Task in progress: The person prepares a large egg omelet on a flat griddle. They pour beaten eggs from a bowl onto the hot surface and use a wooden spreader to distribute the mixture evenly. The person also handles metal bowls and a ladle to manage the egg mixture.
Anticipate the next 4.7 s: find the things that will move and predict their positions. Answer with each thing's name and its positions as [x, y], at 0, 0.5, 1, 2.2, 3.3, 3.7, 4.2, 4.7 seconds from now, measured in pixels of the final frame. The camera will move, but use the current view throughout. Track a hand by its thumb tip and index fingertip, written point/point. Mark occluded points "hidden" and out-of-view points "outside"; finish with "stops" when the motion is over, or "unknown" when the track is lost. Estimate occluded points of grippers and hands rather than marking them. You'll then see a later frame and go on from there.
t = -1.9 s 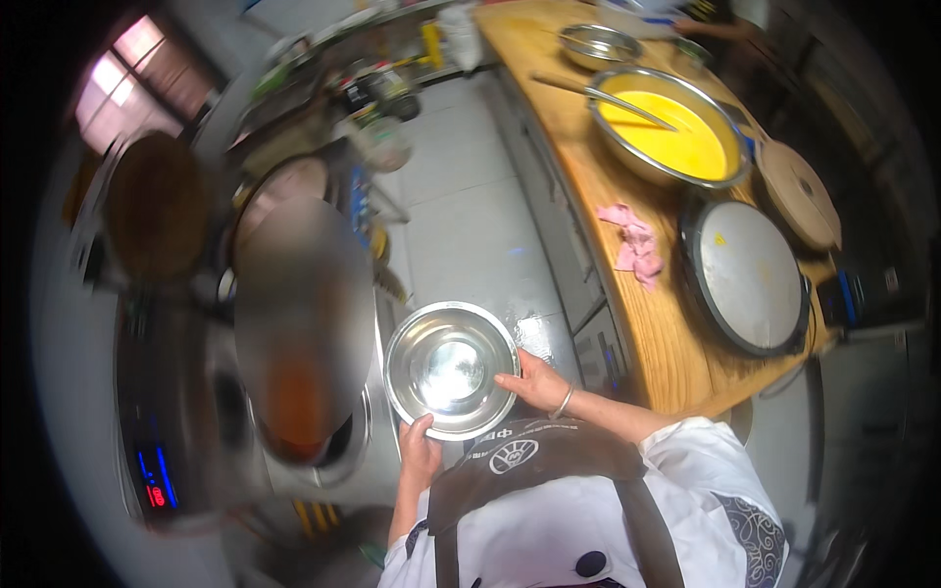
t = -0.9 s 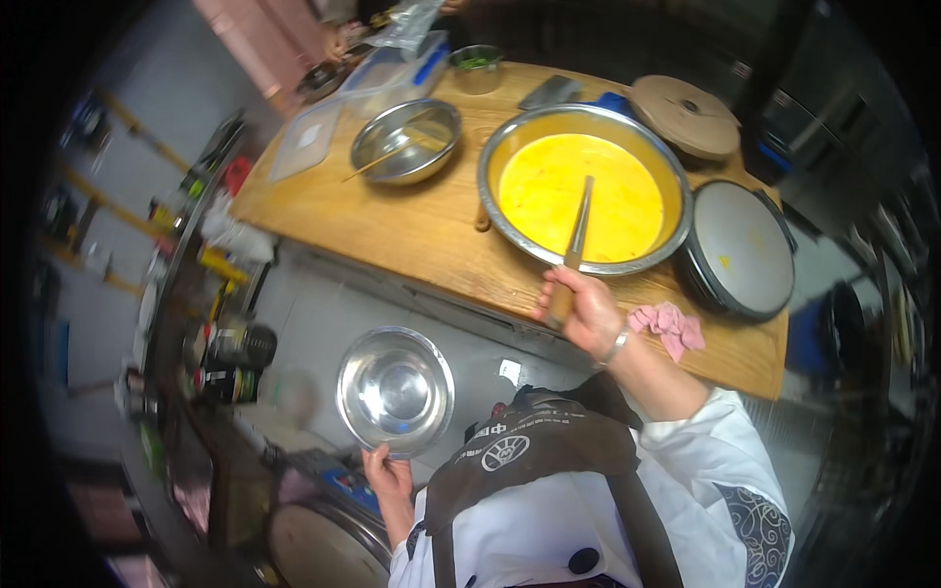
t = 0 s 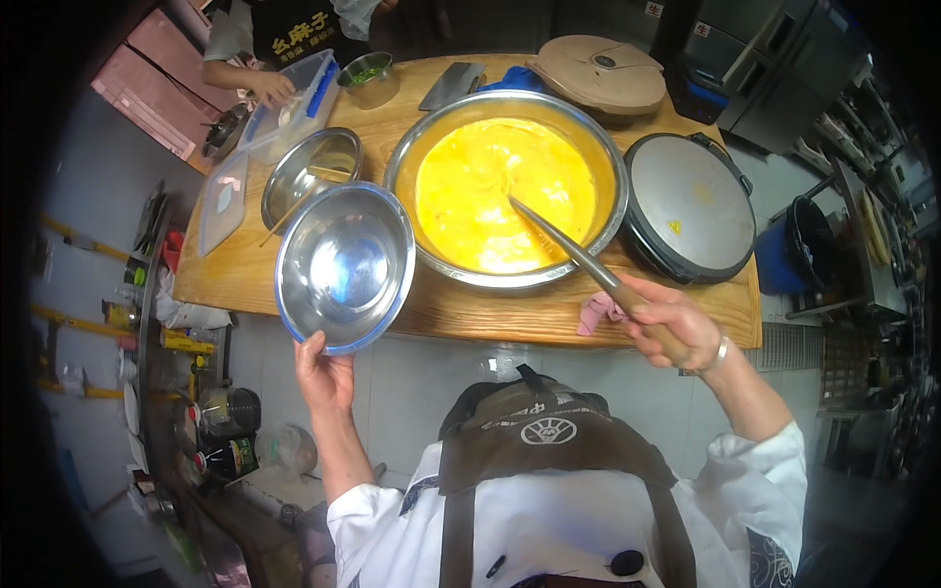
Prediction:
small steel bowl: [346, 268] [353, 205] [346, 194] [352, 187] [393, 148] [450, 149] [442, 154] [403, 153]
steel ladle with wooden handle: [573, 250] [564, 254] [563, 266] [530, 251] [579, 256] [577, 226] [562, 203] [572, 240]
left hand: [319, 336]/[308, 305] [312, 253]/[308, 225] [305, 236]/[305, 209] [310, 220]/[315, 202] [358, 178]/[352, 146] [413, 172]/[410, 145] [403, 180]/[400, 155] [367, 187]/[363, 162]
right hand: [642, 313]/[620, 281] [650, 342]/[631, 301] [638, 376]/[634, 329] [591, 371]/[583, 339] [663, 437]/[645, 380] [654, 434]/[650, 342] [638, 416]/[648, 335] [623, 374]/[631, 326]

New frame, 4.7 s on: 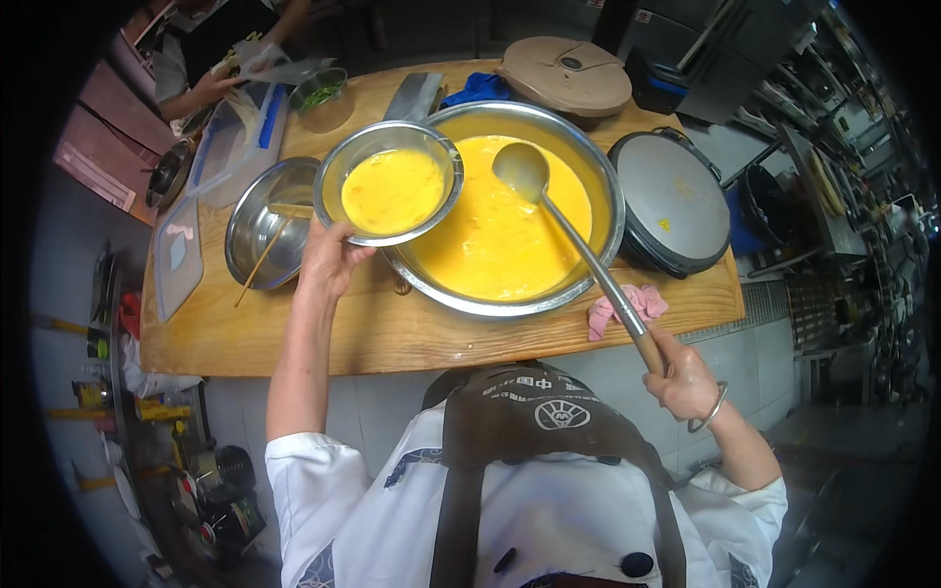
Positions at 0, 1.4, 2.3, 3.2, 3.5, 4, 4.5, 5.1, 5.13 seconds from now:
small steel bowl: [388, 182] [436, 188] [401, 192] [432, 188] [421, 194] [408, 213] [412, 240] [400, 251] [398, 250]
steel ladle with wooden handle: [585, 257] [584, 229] [623, 272] [597, 236] [608, 237] [576, 222] stops
left hand: [355, 225]/[341, 197] [400, 223]/[388, 192] [365, 231]/[353, 200] [395, 225]/[385, 195] [384, 236]/[373, 206] [371, 259]/[357, 223] [371, 290]/[357, 249] [367, 300]/[350, 263] [366, 300]/[349, 262]
right hand: [652, 375]/[650, 329] [683, 403]/[687, 336] [706, 406]/[684, 355] [687, 421]/[666, 353] [690, 369]/[662, 330] [644, 284]/[631, 225] [519, 228]/[472, 218] [525, 246]/[513, 211] [531, 255]/[519, 219]

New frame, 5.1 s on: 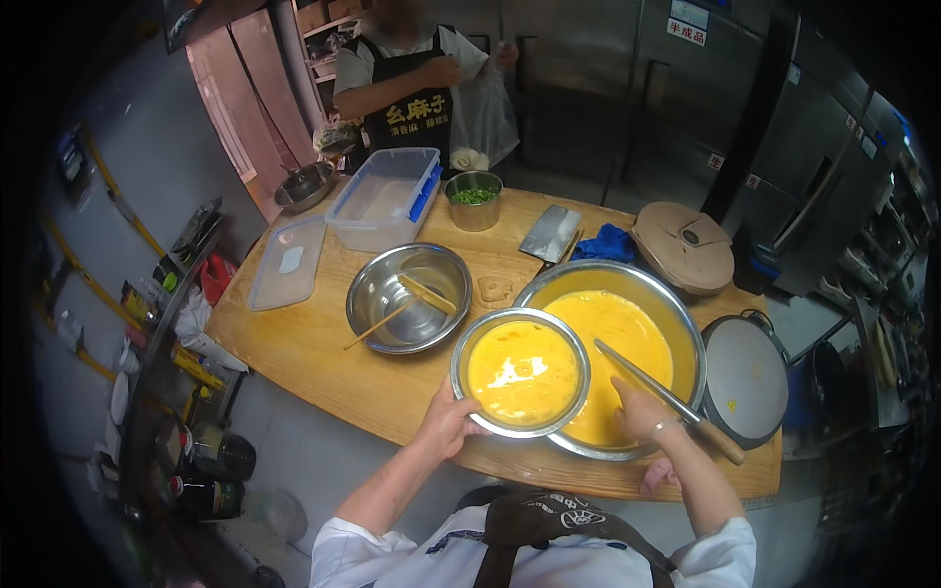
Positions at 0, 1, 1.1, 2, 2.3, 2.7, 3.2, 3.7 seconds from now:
small steel bowl: [520, 372] [510, 365] [509, 369] [447, 431] [383, 442] [313, 428] [285, 402] [315, 372]
left hand: [479, 402]/[473, 365] [465, 394]/[461, 356] [463, 395]/[459, 357] [403, 470]/[392, 431] [347, 482]/[339, 450] [286, 464]/[281, 438] [258, 439]/[259, 414] [295, 405]/[290, 382]
right hand: [621, 409]/[620, 376] [660, 497]/[669, 462] [670, 491]/[683, 460] [655, 472]/[657, 471] [533, 459]/[534, 463] [381, 342]/[378, 354] [427, 351]/[421, 361] [477, 420]/[471, 425]

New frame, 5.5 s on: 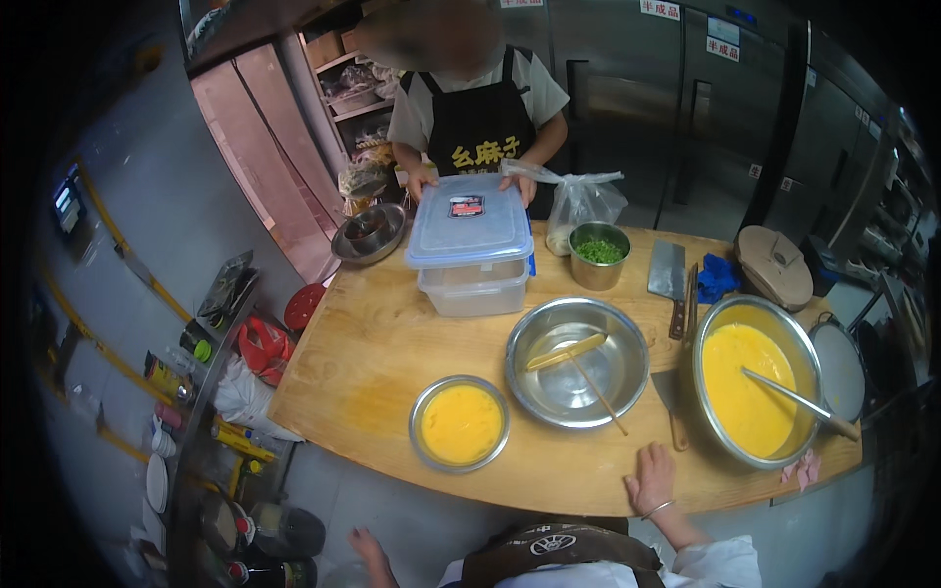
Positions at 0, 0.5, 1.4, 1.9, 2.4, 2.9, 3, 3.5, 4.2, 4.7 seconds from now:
left hand: [353, 530]/[349, 528] [362, 429]/[344, 417] stops

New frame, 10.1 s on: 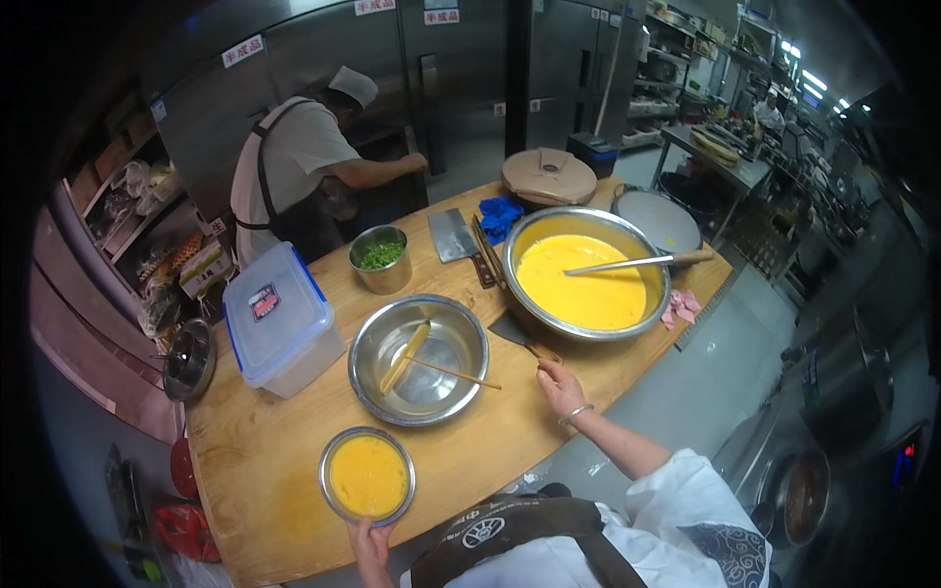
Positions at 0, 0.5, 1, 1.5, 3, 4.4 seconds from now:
small steel bowl: [366, 476] [372, 475] [373, 475] [376, 472] [409, 500] [690, 556]
T-shaped wooden spreader: [429, 365] [429, 366] [418, 361] [427, 359] [609, 481] outside
left hand: [368, 519]/[353, 499] [370, 519]/[354, 501] [371, 517]/[356, 500] [376, 515]/[354, 497] [387, 549]/[378, 518] [675, 556]/[693, 540]
right hand: [536, 379]/[538, 364] [490, 386]/[482, 366] [470, 374]/[464, 365] [493, 389]/[489, 382] [595, 547]/[599, 539] outside

